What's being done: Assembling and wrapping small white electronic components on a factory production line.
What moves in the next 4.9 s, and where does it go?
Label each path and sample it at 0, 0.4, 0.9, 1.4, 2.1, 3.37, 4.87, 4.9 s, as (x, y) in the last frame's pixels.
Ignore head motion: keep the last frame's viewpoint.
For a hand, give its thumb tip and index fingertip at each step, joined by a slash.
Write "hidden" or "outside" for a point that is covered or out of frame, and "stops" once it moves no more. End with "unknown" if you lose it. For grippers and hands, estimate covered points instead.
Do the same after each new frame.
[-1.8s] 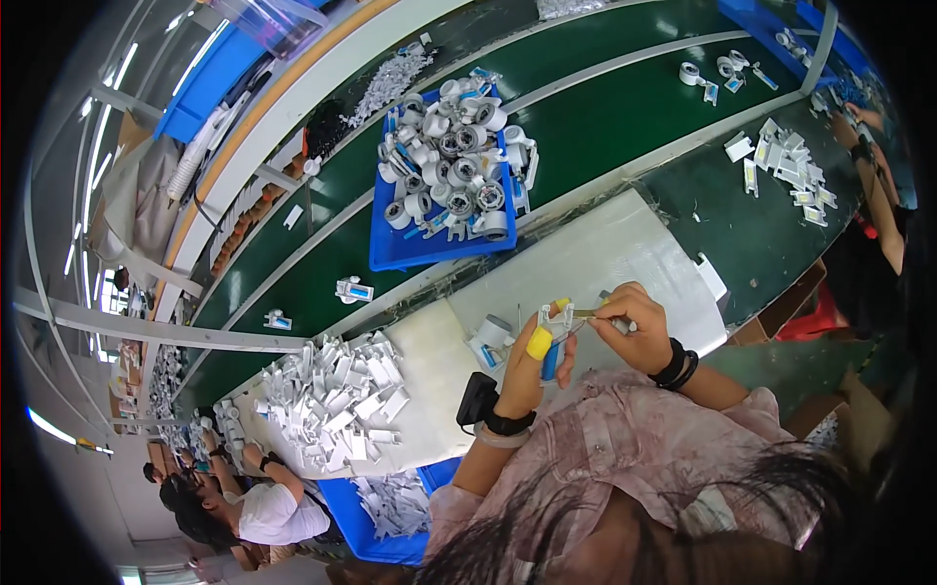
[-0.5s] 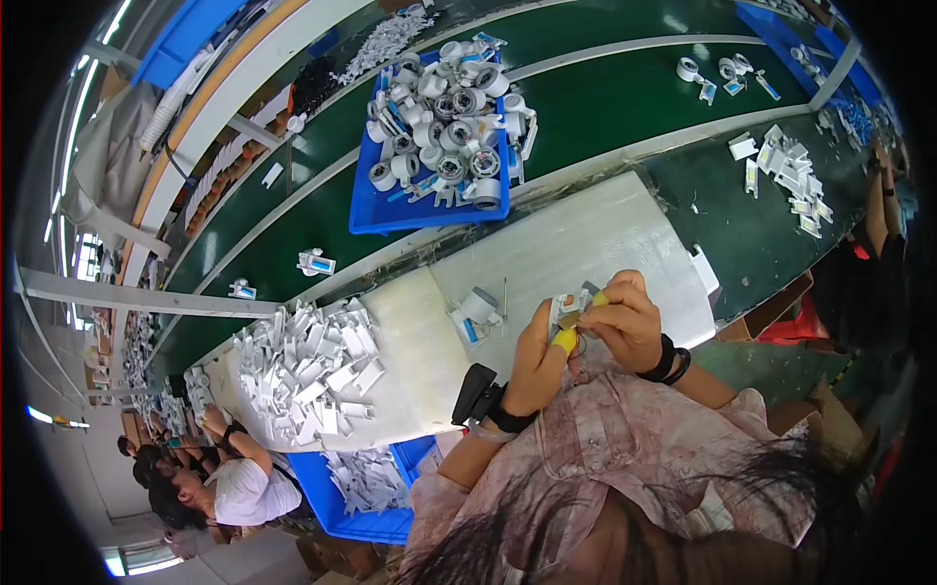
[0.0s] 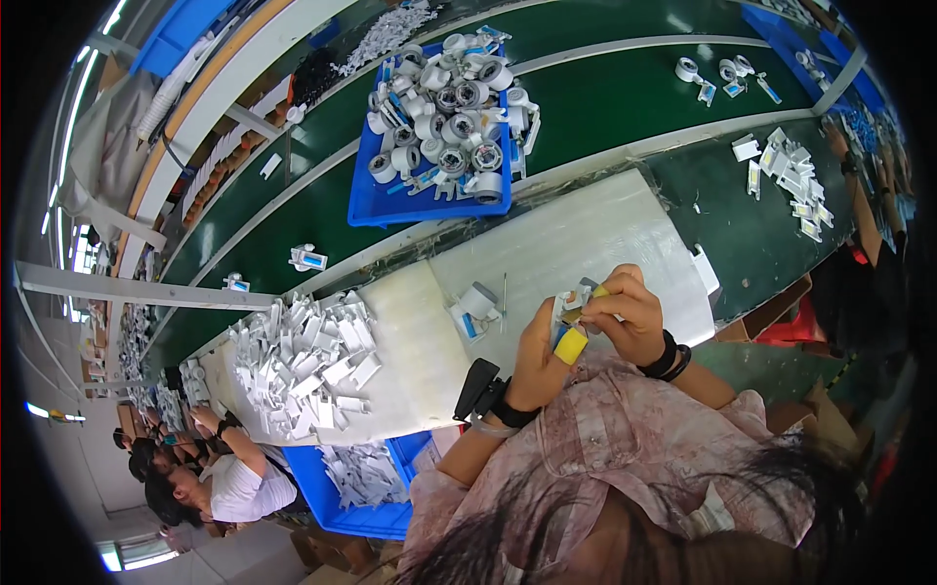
white round-head component with blue battery: (572, 307) (569, 307) (563, 307) (564, 314) (403, 289) (295, 251) stops
left hand: (577, 329)/(576, 297) (567, 322)/(571, 298) (564, 319)/(569, 306) (569, 328)/(575, 307) (381, 282)/(390, 275) (568, 313)/(558, 265) (558, 322)/(560, 292) (559, 323)/(561, 292)
right hand: (587, 319)/(587, 310) (582, 318)/(582, 310) (578, 320)/(575, 312) (580, 322)/(578, 316) (565, 218)/(556, 202) (593, 291)/(585, 297) (578, 310)/(576, 300) (578, 310)/(576, 300)

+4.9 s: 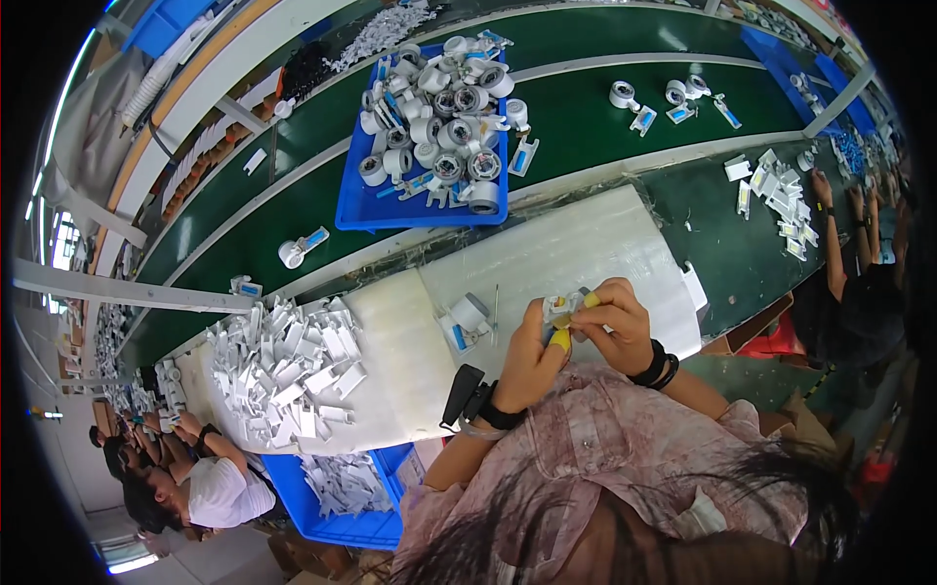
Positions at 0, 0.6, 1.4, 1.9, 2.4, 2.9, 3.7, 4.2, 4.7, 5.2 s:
white round-head component with blue battery: (562, 313) (565, 309) (566, 311) (525, 316) (316, 269) (249, 278) stops
white round-head component with blue battery: (520, 132) (520, 132) (520, 132) (520, 132) (520, 132) (514, 133) (537, 292) (583, 365) (582, 343) (555, 341)
left hand: (558, 340)/(560, 309) (561, 338)/(558, 311) (564, 328)/(567, 317) (524, 326)/(530, 318) (305, 271)/(300, 266) (363, 296)/(354, 283) (562, 289)/(568, 283) (562, 358)/(571, 346) (534, 333)/(538, 303) (537, 315)/(543, 305)
right hand: (577, 327)/(578, 318) (576, 324)/(577, 315) (580, 328)/(578, 318) (552, 326)/(551, 317) (541, 198)/(546, 184) (515, 180)/(534, 156) (574, 313)/(569, 274) (581, 335)/(574, 324) (578, 348)/(574, 341) (583, 319)/(587, 311)

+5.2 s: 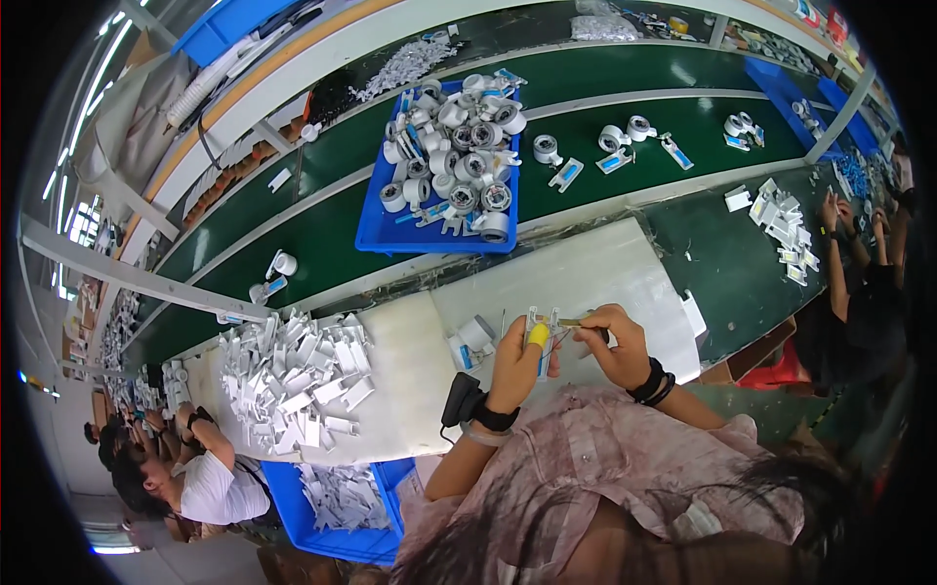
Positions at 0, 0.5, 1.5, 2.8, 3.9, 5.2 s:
white round-head component with blue battery: (546, 336) (560, 329) (561, 330) (322, 218) stops
white round-head component with blue battery: (555, 159) (555, 159) (555, 159) (521, 168) (570, 311) (537, 317)
left hand: (539, 334)/(545, 325) (551, 352)/(560, 327) (562, 357)/(566, 338) (329, 286)/(310, 286) (572, 343)/(573, 318) (548, 338)/(547, 315)
right hand: (581, 338)/(585, 330) (576, 352)/(577, 344) (578, 353)/(578, 344) (530, 212)/(530, 199) (582, 329)/(568, 315) (576, 332)/(576, 324)

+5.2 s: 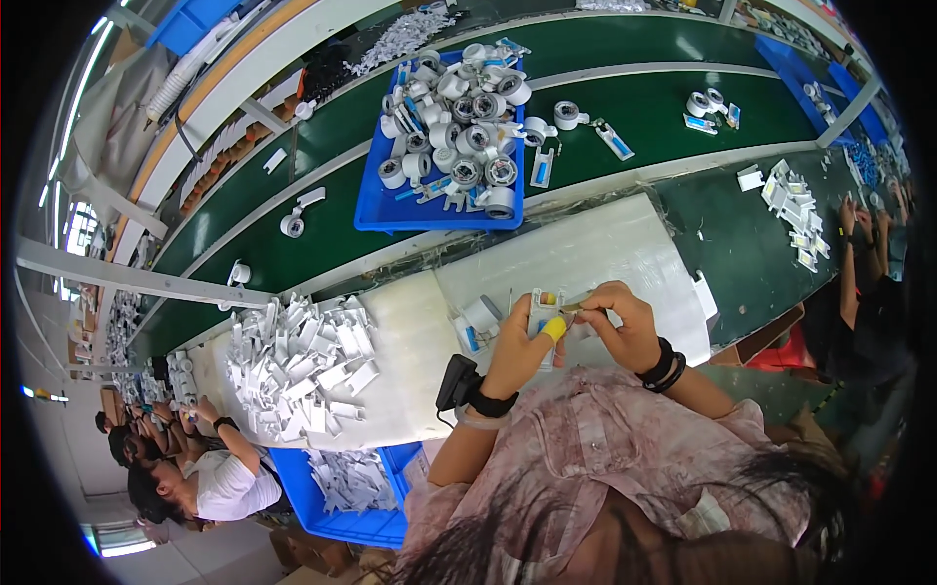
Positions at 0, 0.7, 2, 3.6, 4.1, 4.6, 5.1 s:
white round-head component with blue battery: (550, 313) (568, 310) (564, 313) (326, 250) stops
white round-head component with blue battery: (590, 124) (590, 124) (590, 124) (558, 198) (581, 307) (601, 355) (593, 373)
left hand: (557, 324)/(556, 298) (562, 345)/(569, 308) (557, 333)/(561, 320) (516, 285)/(499, 244) (585, 346)/(572, 273) (578, 373)/(586, 317) (572, 383)/(575, 324)
right hand: (587, 318)/(587, 310) (581, 332)/(581, 323) (572, 339)/(571, 325) (585, 206)/(586, 205) (588, 307)/(585, 315) (595, 350)/(585, 350) (603, 361)/(584, 369)

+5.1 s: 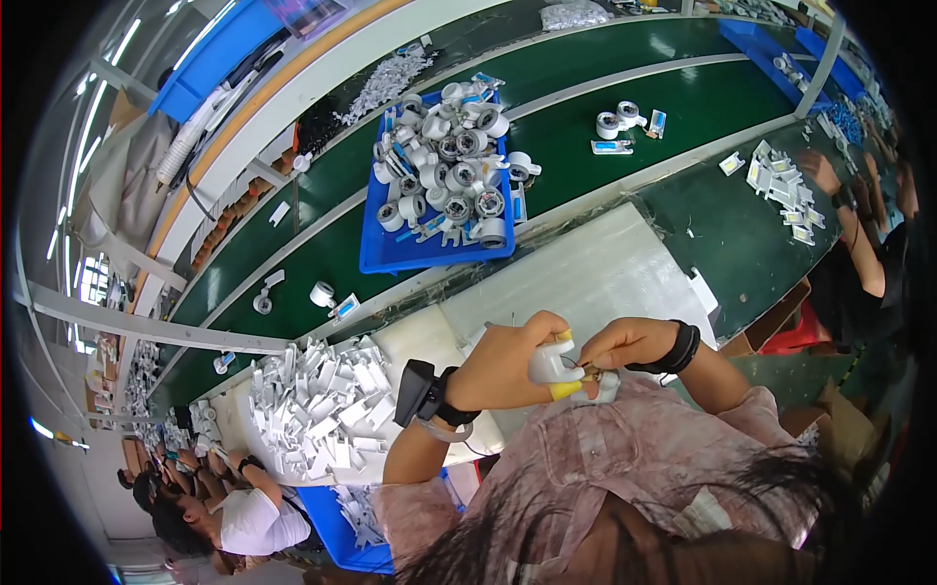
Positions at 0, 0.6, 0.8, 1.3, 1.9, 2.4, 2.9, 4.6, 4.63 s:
white round-head component with blue battery: (568, 370) (547, 328) (556, 324) (565, 329) (567, 331) (567, 331) (571, 335) (313, 295) (313, 295)
left hand: (569, 389)/(565, 334) (544, 320)/(550, 297) (558, 336)/(557, 307) (565, 350)/(569, 315) (570, 354)/(572, 323) (570, 347)/(572, 323) (570, 353)/(574, 331) (355, 325)/(339, 319) (363, 324)/(348, 314)
right hand: (597, 366)/(581, 376) (587, 322)/(588, 317) (586, 330)/(585, 323) (581, 342)/(582, 333) (581, 343)/(583, 334) (581, 344)/(581, 335) (581, 352)/(582, 343) (538, 197)/(525, 188) (538, 192)/(525, 184)

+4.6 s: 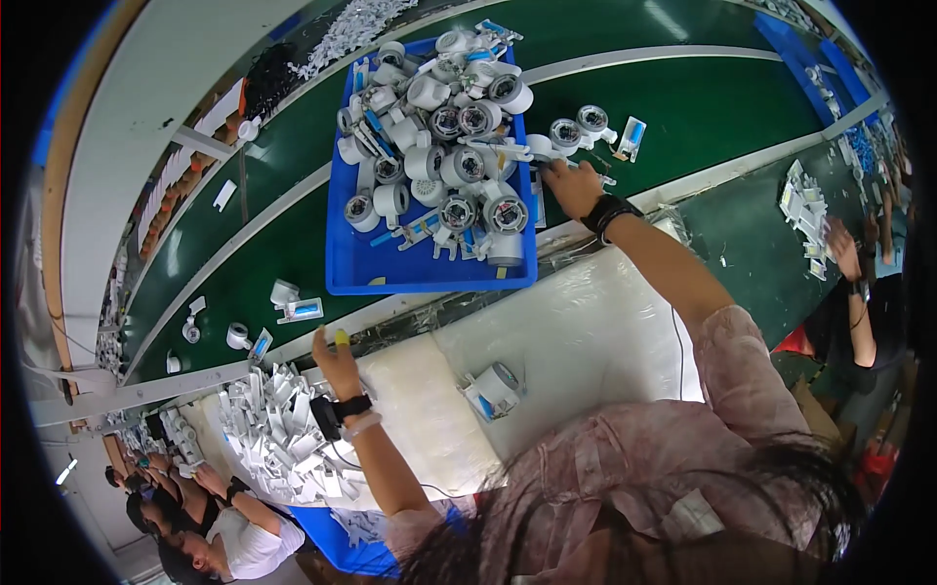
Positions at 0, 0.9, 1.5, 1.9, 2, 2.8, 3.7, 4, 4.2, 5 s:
white round-head component with blue battery: (542, 162) (608, 410) (611, 453) (599, 462) (598, 463) (609, 472) (616, 478) (612, 477) (613, 484) (618, 473)
left hand: (336, 337)/(317, 325) (578, 365)/(574, 340) (588, 416)/(588, 399) (584, 431)/(585, 412) (580, 425)/(579, 406) (594, 439)/(594, 403) (598, 442)/(601, 412) (593, 446)/(599, 415) (601, 450)/(604, 417) (594, 433)/(596, 417)
right hand: (558, 184)/(542, 171) (602, 371)/(597, 364) (622, 424)/(613, 420) (618, 407)/(621, 401) (622, 411)/(626, 405) (612, 434)/(619, 435) (613, 434)/(617, 435) stops

